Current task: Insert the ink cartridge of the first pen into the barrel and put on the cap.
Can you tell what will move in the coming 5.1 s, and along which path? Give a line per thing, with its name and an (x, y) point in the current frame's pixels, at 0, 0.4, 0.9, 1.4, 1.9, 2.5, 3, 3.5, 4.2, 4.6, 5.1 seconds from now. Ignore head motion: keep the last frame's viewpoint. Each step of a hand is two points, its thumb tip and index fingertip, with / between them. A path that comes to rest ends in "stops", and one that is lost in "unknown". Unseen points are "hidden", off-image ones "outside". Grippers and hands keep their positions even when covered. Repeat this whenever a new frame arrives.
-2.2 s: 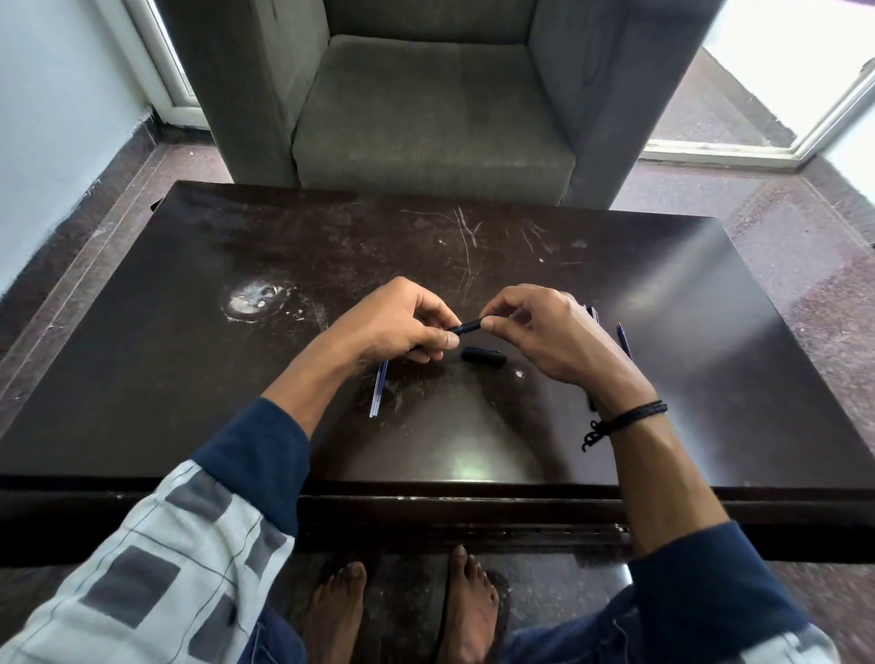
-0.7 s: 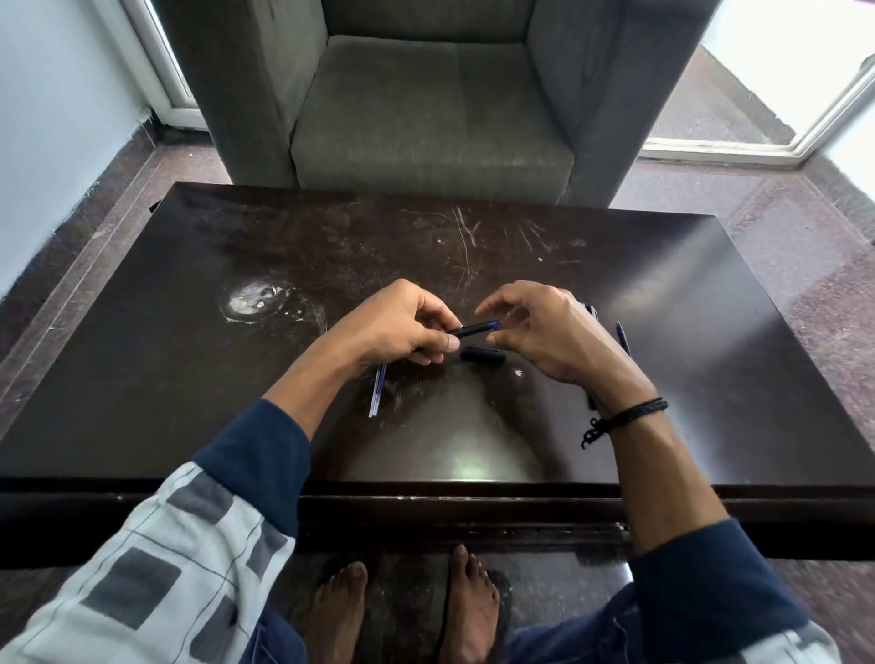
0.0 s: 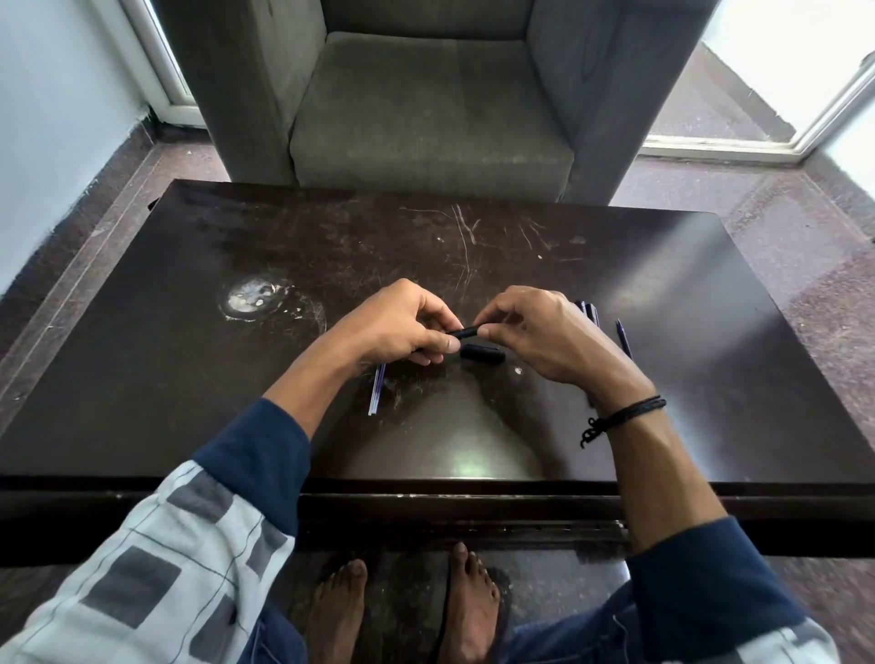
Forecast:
black pen with blue tip: (459, 333) (460, 331) (459, 331) (460, 332) (459, 333) (462, 333) (460, 320) (459, 325) (440, 306) (440, 302) (456, 313)
black pen cap: (483, 353) (483, 353) (483, 353) (483, 353) (483, 353) (483, 353) (483, 353) (483, 353) (474, 351) (494, 314) (522, 278)
left hand: (454, 348)/(460, 336) (453, 346)/(459, 335) (454, 346)/(459, 334) (455, 347)/(459, 334) (455, 348)/(460, 335) (454, 346)/(460, 337) (453, 331)/(458, 324) (452, 335)/(458, 328) (434, 317)/(439, 309) (438, 313)/(437, 304) (455, 325)/(455, 318)
right hand: (479, 331)/(474, 328) (485, 326)/(478, 325) (476, 323)/(477, 326) (481, 336)/(480, 321) (483, 336)/(484, 326) (489, 326)/(491, 326) (489, 316)/(488, 314) (487, 320)/(493, 324) (474, 356)/(480, 340) (499, 321)/(497, 313) (531, 269)/(538, 256)

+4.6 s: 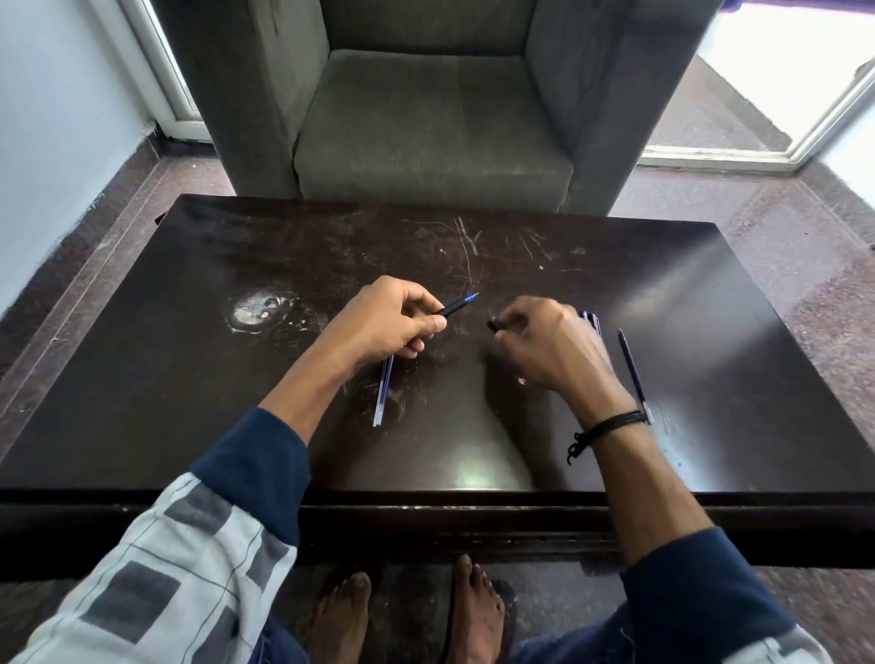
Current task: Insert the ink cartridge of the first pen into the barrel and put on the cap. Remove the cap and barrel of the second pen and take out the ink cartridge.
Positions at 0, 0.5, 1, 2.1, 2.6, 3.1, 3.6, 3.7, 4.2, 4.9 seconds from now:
black pen with blue tip: (443, 314) (460, 325) (460, 321) (466, 324) (478, 316) (477, 326) (466, 322) (468, 322) (463, 281) (474, 272)
black pen cap: (496, 324) (524, 289) (509, 297) (485, 313) (496, 300) (504, 293) (505, 312) (508, 315) (503, 284) (507, 272)
black pen barrel: (598, 350) (598, 350) (598, 350) (598, 350) (598, 350) (598, 350) (598, 350) (598, 350) (598, 350) (603, 367)
left hand: (441, 324)/(440, 315) (458, 336)/(458, 329) (458, 332)/(456, 325) (464, 329)/(461, 327) (482, 325)/(475, 323) (481, 343)/(477, 340) (458, 330)/(457, 325) (457, 328)/(458, 326) (431, 292)/(417, 258) (435, 300)/(413, 255)
right hand: (502, 332)/(499, 323) (533, 280)/(540, 267) (519, 285)/(531, 281) (496, 303)/(507, 304) (500, 293)/(515, 283) (509, 286)/(527, 277) (503, 321)/(496, 300) (505, 324)/(495, 305) (498, 294)/(495, 278) (545, 294)/(544, 278)

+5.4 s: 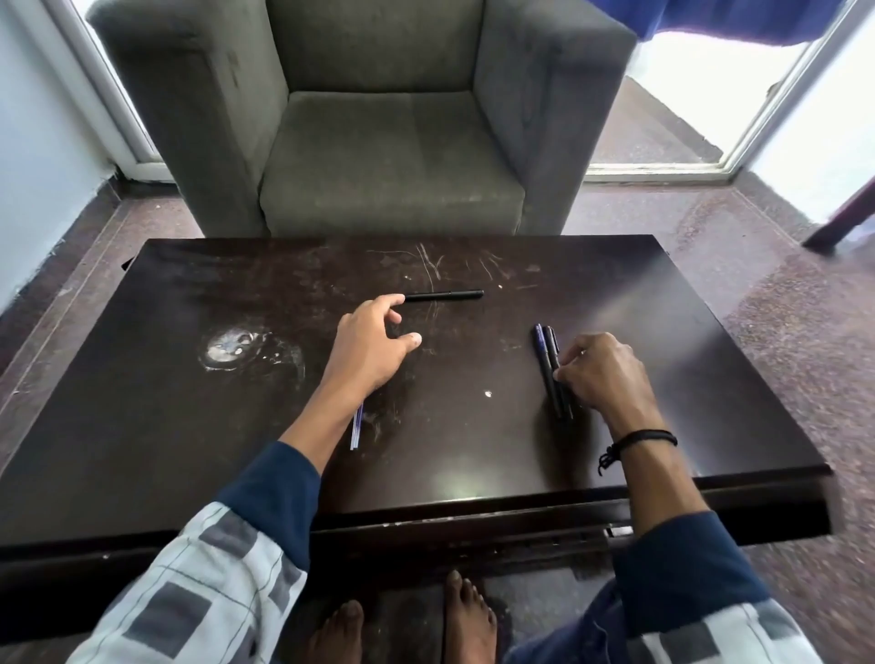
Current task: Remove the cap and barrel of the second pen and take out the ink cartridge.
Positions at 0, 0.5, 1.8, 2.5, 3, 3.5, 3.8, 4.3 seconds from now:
black pen barrel: (563, 386) (556, 341) (475, 367) (526, 389) (492, 388) (461, 355) (454, 356) (454, 354)
black pen cap: (552, 342) (541, 325) (442, 341) (423, 353) (438, 373) hidden hidden hidden
black and blue pen tip section: hidden hidden hidden (481, 345) (486, 335) (490, 319) (486, 331) (489, 330)
left hand: (416, 333)/(400, 293) (420, 331)/(420, 315) (437, 335)/(443, 327) (421, 350)/(419, 344) (435, 368)/(429, 361) (471, 370)/(461, 360) (457, 367)/(457, 360) (448, 358)/(457, 367)
right hand: (569, 377)/(561, 368) (551, 346)/(562, 331) (452, 349)/(466, 356) (481, 351)/(487, 359) (480, 341)/(486, 347) (481, 318)/(482, 330) (488, 315)/(493, 328) (493, 324)/(493, 325)

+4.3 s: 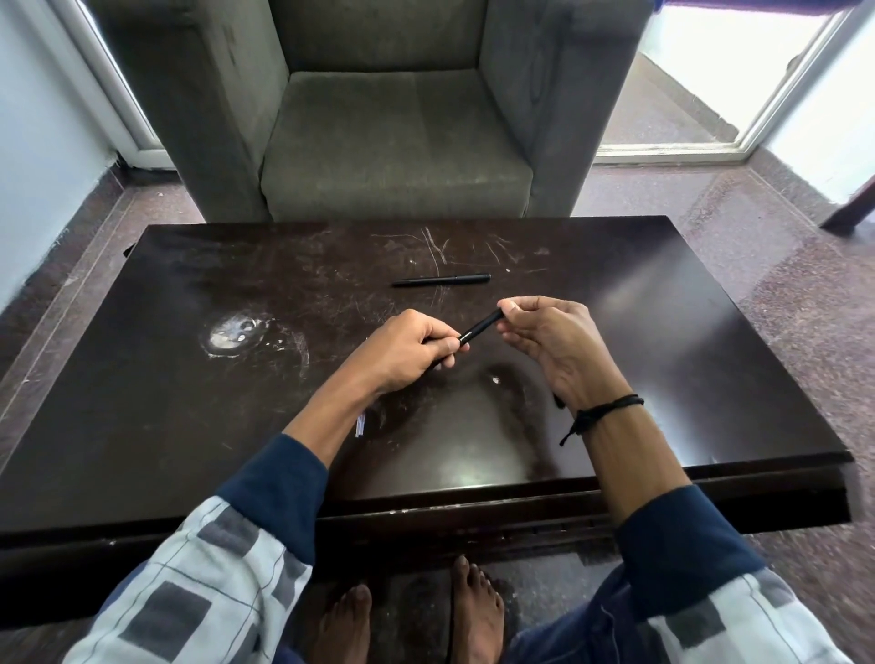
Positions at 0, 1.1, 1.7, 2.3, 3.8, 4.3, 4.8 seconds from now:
black pen barrel: (461, 340) (445, 325) stops
black and blue pen tip section: (496, 315) (480, 325) stops
left hand: (455, 344)/(464, 353) (441, 325)/(439, 326) (438, 323)/(437, 329) (435, 322)/(436, 329) (438, 322)/(437, 330) (438, 322)/(439, 330) (446, 332)/(443, 329)
right hand: (501, 308)/(500, 310) (485, 319)/(485, 324) (489, 323)/(489, 326) (486, 307)/(490, 322) (482, 316)/(484, 326) stops

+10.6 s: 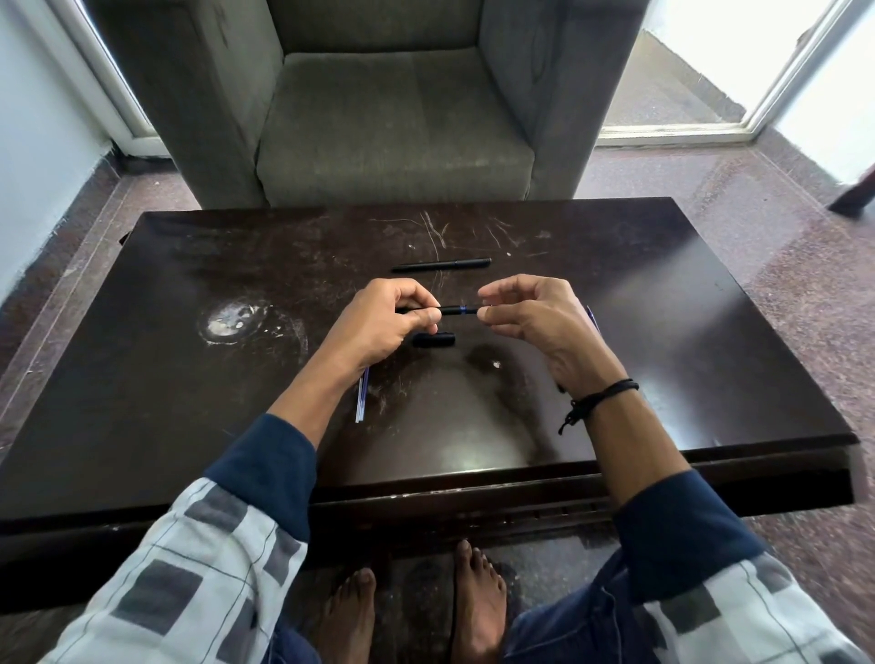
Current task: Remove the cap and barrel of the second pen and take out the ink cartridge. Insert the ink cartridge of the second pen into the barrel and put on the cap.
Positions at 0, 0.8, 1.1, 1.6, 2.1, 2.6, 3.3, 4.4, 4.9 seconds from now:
black pen barrel: (443, 309) (443, 312) (444, 312) (441, 313) (416, 316) (385, 287) (423, 316) stops
black and blue pen tip section: (472, 309) (470, 310) (473, 311) (470, 314) (468, 314) (472, 330) (468, 363) stops
blue ink cartridge: hidden hidden hidden hidden (455, 315) (427, 270) (455, 304) (482, 293) (538, 274)
left hand: (440, 314)/(440, 314) (439, 316)/(439, 314) (440, 317)/(440, 315) (437, 317)/(445, 311) (449, 318)/(458, 315) (414, 283)/(419, 280) (443, 315)/(449, 312) (449, 316)/(457, 319) (446, 320)/(454, 322)
right hand: (478, 315)/(483, 300) (476, 318)/(480, 303) (481, 314)/(482, 310) (477, 318)/(479, 311) (475, 320)/(474, 309) (477, 341)/(479, 323) (463, 299)/(465, 306) (473, 295)/(471, 299) (542, 259)/(535, 266)

